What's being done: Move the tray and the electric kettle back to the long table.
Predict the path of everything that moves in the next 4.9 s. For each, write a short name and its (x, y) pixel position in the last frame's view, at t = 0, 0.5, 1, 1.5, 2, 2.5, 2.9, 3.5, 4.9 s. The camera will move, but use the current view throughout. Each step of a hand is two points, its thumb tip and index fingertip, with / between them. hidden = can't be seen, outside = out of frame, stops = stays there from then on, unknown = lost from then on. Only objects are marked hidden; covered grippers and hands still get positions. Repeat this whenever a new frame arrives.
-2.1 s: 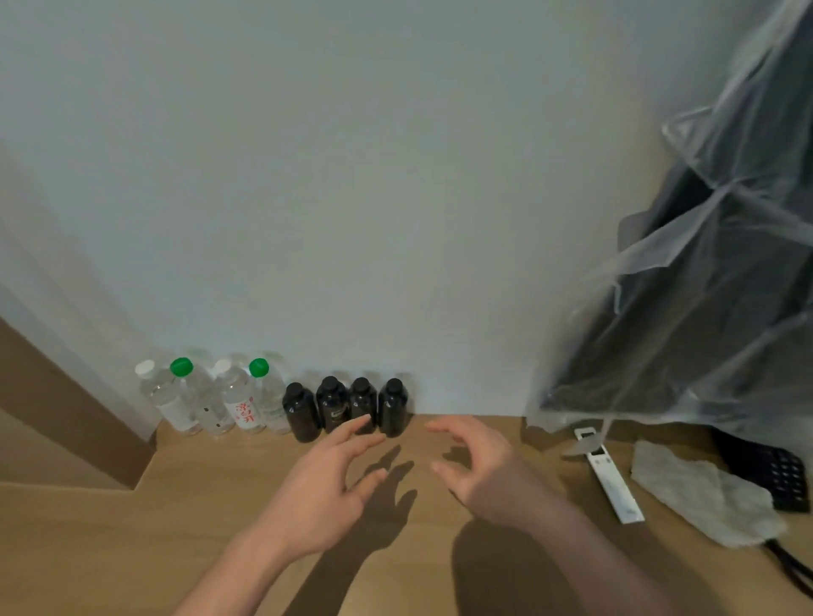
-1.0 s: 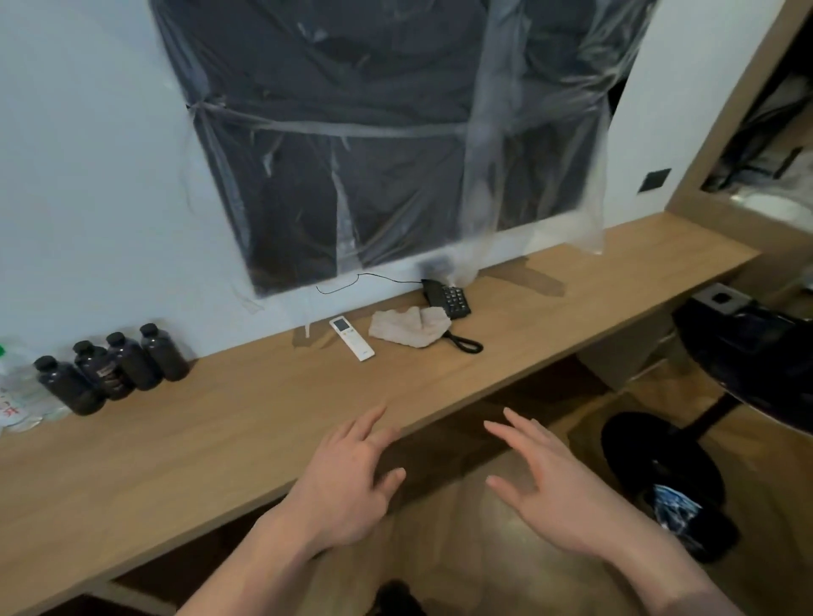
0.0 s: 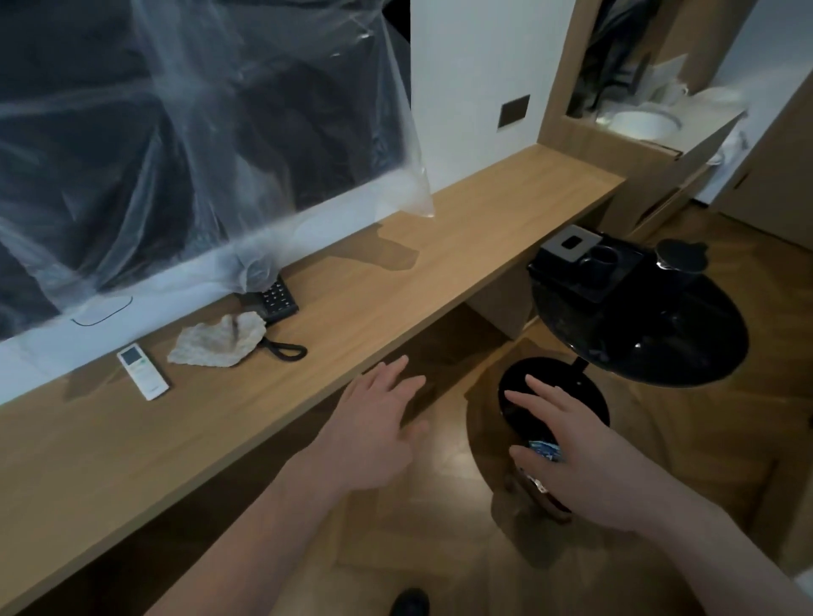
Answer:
black electric kettle: (663, 279) (663, 279) (663, 279) (663, 279) (663, 279) (653, 283) (646, 299) (655, 295) (675, 339)
left hand: (428, 416)/(426, 364) (585, 427)/(559, 384) (599, 368)/(575, 340) (645, 325)/(623, 304) (683, 312)/(652, 302) (741, 328)/(707, 318) (741, 307)/(716, 307) (726, 276)/(719, 286) (769, 321)/(755, 318)
right hand: (507, 446)/(503, 381) (674, 427)/(633, 378) (695, 340)/(665, 298) (720, 279)/(706, 251) (704, 249)/(690, 232) (693, 264)/(679, 251) (697, 282)/(678, 266) (690, 283)/(673, 277) (675, 309)/(671, 307)

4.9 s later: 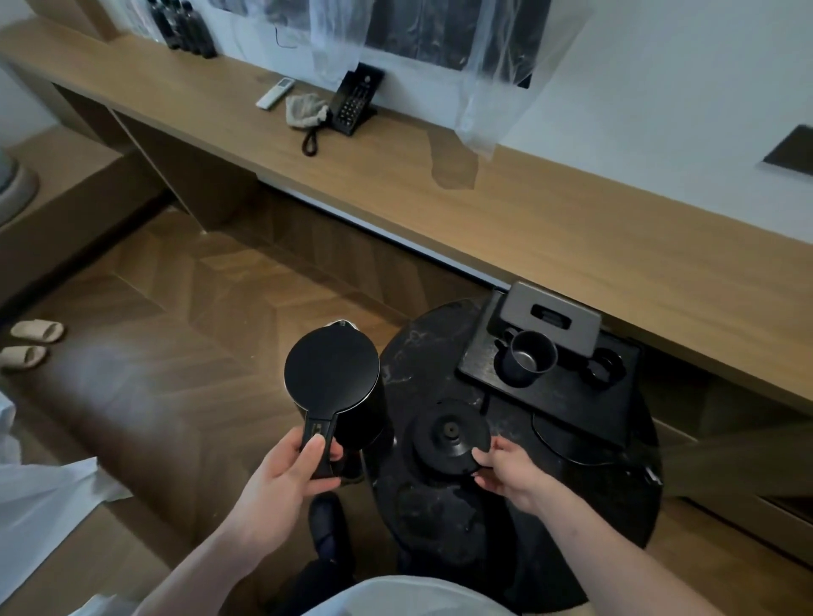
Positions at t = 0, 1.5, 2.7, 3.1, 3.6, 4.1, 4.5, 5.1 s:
black electric kettle: (337, 381) (392, 428) (550, 511) (474, 477) (461, 439) stops
round black kettle base with cord: (451, 436) outside outside (568, 535) (545, 492) stops
left hand: (315, 438)/(335, 436) (348, 471)/(363, 476) (517, 552)/(532, 565) (444, 519)/(458, 531) (431, 483)/(446, 486) (407, 446)/(417, 455) (487, 337)/(487, 344) (483, 353)/(470, 344)
right hand: (471, 455)/(473, 449) outside outside (592, 560)/(603, 550) (555, 511)/(578, 512) (590, 465)/(614, 509) (633, 418)/(657, 410) (638, 414)/(648, 402)

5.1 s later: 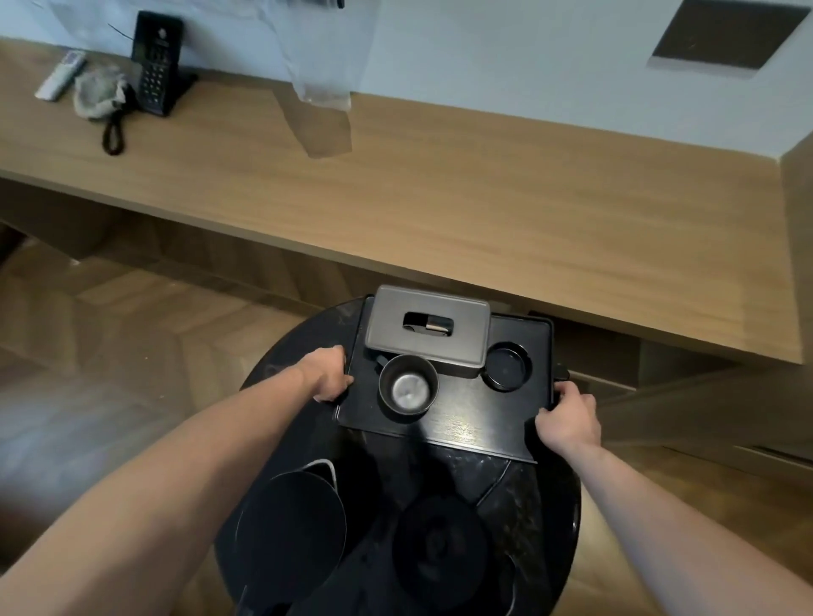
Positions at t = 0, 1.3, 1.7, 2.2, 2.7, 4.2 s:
black tray with tissue box, mug and ashtray: (447, 378) (220, 362) (3, 458) outside outside outside
left hand: (353, 377)/(338, 366) (44, 438)/(37, 433) outside outside outside outside
right hand: (543, 411)/(555, 389) (365, 339)/(346, 319) (161, 426)/(177, 382) outside outside outside

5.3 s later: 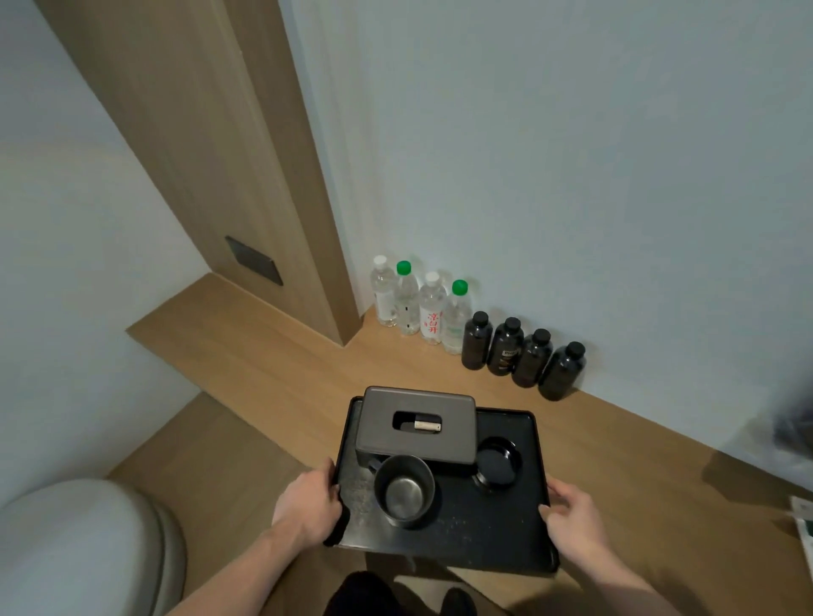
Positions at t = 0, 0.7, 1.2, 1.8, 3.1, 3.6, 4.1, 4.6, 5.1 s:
black tray with tissue box, mug and ashtray: (441, 483) (410, 429) (397, 404) (395, 400) (405, 384) stops
left hand: (335, 488)/(334, 484) (326, 410)/(341, 399) (328, 374)/(333, 371) (319, 401)/(321, 403) (365, 471)/(353, 417) (419, 574)/(431, 502) outside unknown
right hand: (545, 511)/(542, 482) (478, 466)/(487, 458) (457, 447)/(462, 451) (438, 474)/(455, 453) (458, 498)/(475, 461) outside/(567, 561) outside unknown

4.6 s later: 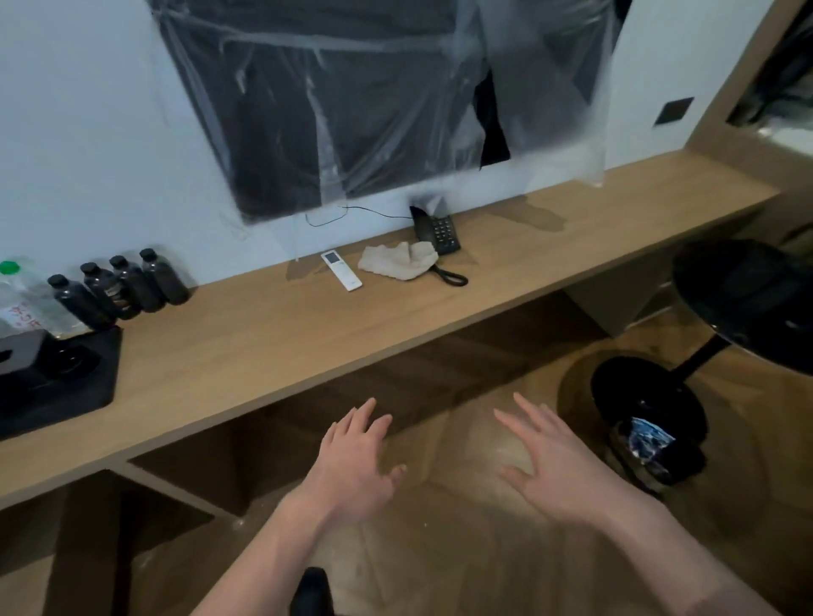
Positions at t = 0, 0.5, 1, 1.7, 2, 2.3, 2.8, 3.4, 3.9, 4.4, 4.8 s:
left hand: (407, 460)/(389, 404) (573, 436)/(560, 375) (729, 368)/(699, 328) outside outside outside outside outside outside outside outside
right hand: (495, 460)/(495, 398) (711, 456)/(693, 394) outside outside outside outside outside outside outside outside outside

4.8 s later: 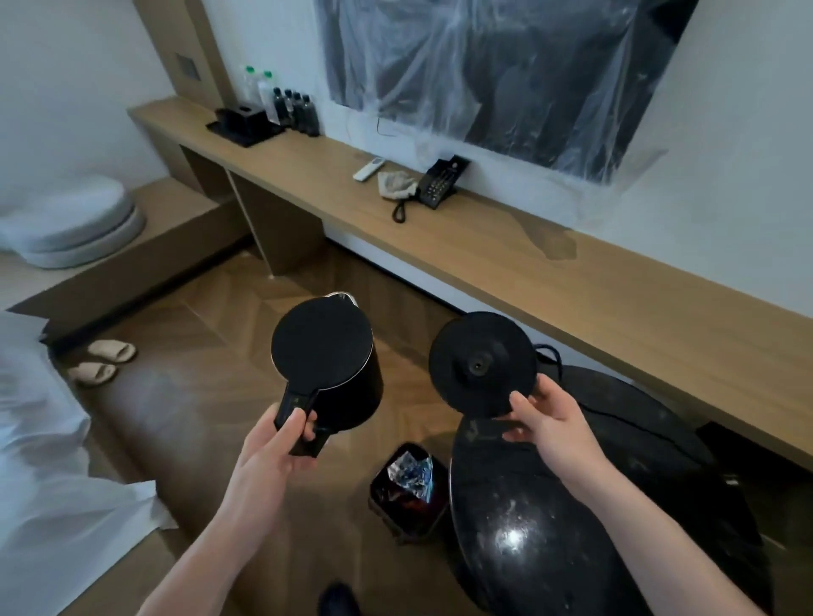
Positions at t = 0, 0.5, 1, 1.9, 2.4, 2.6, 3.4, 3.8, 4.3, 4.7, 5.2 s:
black electric kettle: (329, 362) (164, 274) (94, 189) (65, 66) (116, 27) (143, 24) (203, 68) (223, 85) (248, 100) (257, 100) (255, 103)
round black kettle base with cord: (481, 365) (283, 236) (199, 181) (149, 32) outside outside (231, 93) (247, 110) (261, 99) (250, 73) (250, 73)
left hand: (301, 410)/(316, 414) (107, 313)/(133, 337) (34, 201)/(75, 222) (11, 61)/(34, 76) (67, 14)/(88, 27) (100, 12)/(118, 27) (178, 59)/(185, 63) (202, 76)/(206, 80) (229, 92)/(232, 96) (238, 93)/(240, 94) (236, 95)/(240, 99)
right hand: (512, 393)/(503, 377) (327, 259)/(322, 239) (241, 201)/(233, 186) (175, 50)/(179, 42) outside outside (256, 119)/(258, 120) (269, 146)/(273, 149) (271, 135)/(277, 147) (289, 128)/(288, 130) (274, 144)/(281, 145)

